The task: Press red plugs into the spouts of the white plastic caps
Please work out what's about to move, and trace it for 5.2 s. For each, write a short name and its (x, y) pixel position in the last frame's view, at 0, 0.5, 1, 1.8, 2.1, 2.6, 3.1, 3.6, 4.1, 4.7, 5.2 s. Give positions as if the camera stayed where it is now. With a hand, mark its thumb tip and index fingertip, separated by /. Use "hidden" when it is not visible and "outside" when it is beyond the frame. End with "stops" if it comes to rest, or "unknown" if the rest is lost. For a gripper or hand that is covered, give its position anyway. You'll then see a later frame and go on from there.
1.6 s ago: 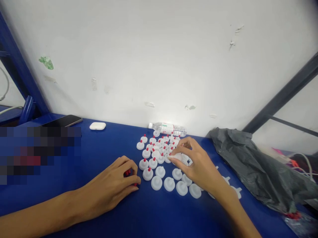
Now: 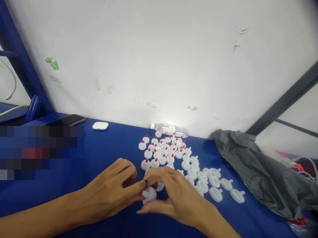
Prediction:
white plastic spout cap: (149, 195) (177, 153) hidden hidden hidden hidden hidden hidden hidden hidden hidden
white plastic spout cap: hidden hidden hidden (179, 154) (178, 151) (145, 189) (182, 149) hidden hidden hidden hidden
white plastic spout cap: hidden hidden hidden hidden hidden hidden hidden hidden hidden (181, 147) (148, 183)
left hand: (137, 189)/(144, 186) (129, 175)/(129, 187) (137, 188)/(140, 193) (136, 177)/(141, 175) (133, 171)/(140, 171) (139, 183)/(136, 185) (128, 157)/(123, 170) (126, 153)/(126, 155) (122, 158)/(122, 162) (123, 153)/(125, 160) (136, 180)/(141, 177)
right hand: (139, 218)/(144, 183) (176, 156)/(175, 154) (181, 159)/(181, 160) (179, 154)/(176, 155) (176, 152)/(174, 149) (141, 198)/(142, 191) (186, 146)/(180, 144) (180, 154)/(177, 148) (184, 147)/(180, 147) (182, 147)/(180, 145) (142, 194)/(143, 179)

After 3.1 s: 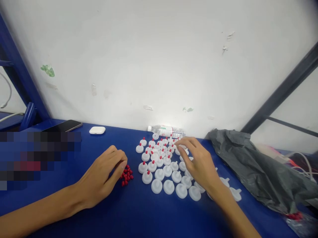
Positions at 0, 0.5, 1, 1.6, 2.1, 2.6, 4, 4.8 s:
white plastic spout cap: hidden hidden hidden (178, 148) (144, 185) (140, 193) hidden hidden
white plastic spout cap: hidden hidden hidden hidden hidden hidden (179, 149) (140, 185)
left hand: (125, 161)/(120, 174) (122, 157)/(123, 159) (120, 162)/(119, 166) (120, 157)/(122, 164) (132, 183)/(138, 180) (127, 184)/(131, 195) (130, 182)/(136, 186) (129, 182)/(133, 191)
right hand: (181, 147)/(176, 145) (177, 155)/(174, 149) (180, 148)/(177, 148) (178, 148)/(177, 147) (138, 197)/(138, 182) (136, 201)/(133, 194) (179, 148)/(181, 151) (133, 200)/(133, 177)

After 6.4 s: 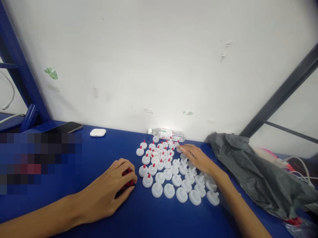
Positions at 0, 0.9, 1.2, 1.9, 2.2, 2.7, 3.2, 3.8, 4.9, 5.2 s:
white plastic spout cap: (179, 149) (139, 190) (141, 176) hidden hidden hidden hidden hidden hidden hidden
white plastic spout cap: hidden hidden hidden hidden hidden (171, 145) (137, 180) (182, 148) hidden hidden
left hand: (130, 185)/(134, 188) (135, 190)/(135, 192) (114, 185)/(129, 175) (132, 190)/(142, 195) (132, 189)/(139, 196) (130, 181)/(136, 181) (125, 190)/(133, 197) (132, 196)/(138, 204) (129, 175)/(130, 146) (122, 157)/(128, 152)
right hand: (183, 149)/(177, 149) (140, 192)/(136, 194) (151, 183)/(144, 184) (182, 145)/(182, 152) (180, 142)/(179, 149) (170, 149)/(169, 141) (137, 190)/(132, 197) (182, 145)/(177, 145) (191, 138)/(193, 126) (196, 137)/(189, 133)

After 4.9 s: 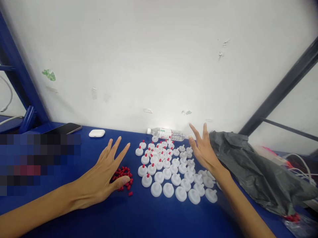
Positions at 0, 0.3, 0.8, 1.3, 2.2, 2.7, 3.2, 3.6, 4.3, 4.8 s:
left hand: (129, 175)/(129, 146) (122, 157)/(127, 152) (124, 163)/(128, 153) stops
right hand: (190, 138)/(192, 125) (195, 136)/(188, 132) (190, 138)/(183, 144) stops

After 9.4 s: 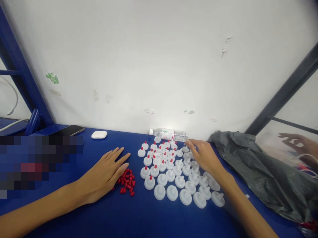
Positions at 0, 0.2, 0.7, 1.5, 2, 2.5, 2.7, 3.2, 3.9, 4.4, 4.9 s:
white plastic spout cap: (160, 192) (160, 192) (160, 192) (149, 184) (139, 191) (141, 188) (154, 171) (154, 171) (153, 172) hidden hidden
white plastic spout cap: (172, 192) (172, 192) (172, 192) (172, 192) (172, 192) (172, 192) (172, 192) (142, 184) (141, 190) (133, 188) (138, 186)
left hand: (125, 167)/(130, 155) (125, 167)/(131, 155) (125, 167)/(131, 154) (121, 163)/(131, 155) (127, 198)/(133, 197) (128, 192)/(133, 200) (117, 168)/(111, 189) (125, 163)/(127, 168) (123, 163)/(127, 165) (132, 193)/(143, 179) (135, 188)/(139, 185)
right hand: (188, 142)/(186, 147) (187, 142)/(186, 147) (187, 142)/(186, 147) (146, 181)/(148, 180) (135, 193)/(130, 194) (131, 196)/(131, 184) (155, 169)/(148, 165) (143, 185)/(142, 185) (155, 168)/(152, 172) (141, 196)/(127, 197) (139, 187)/(134, 179)

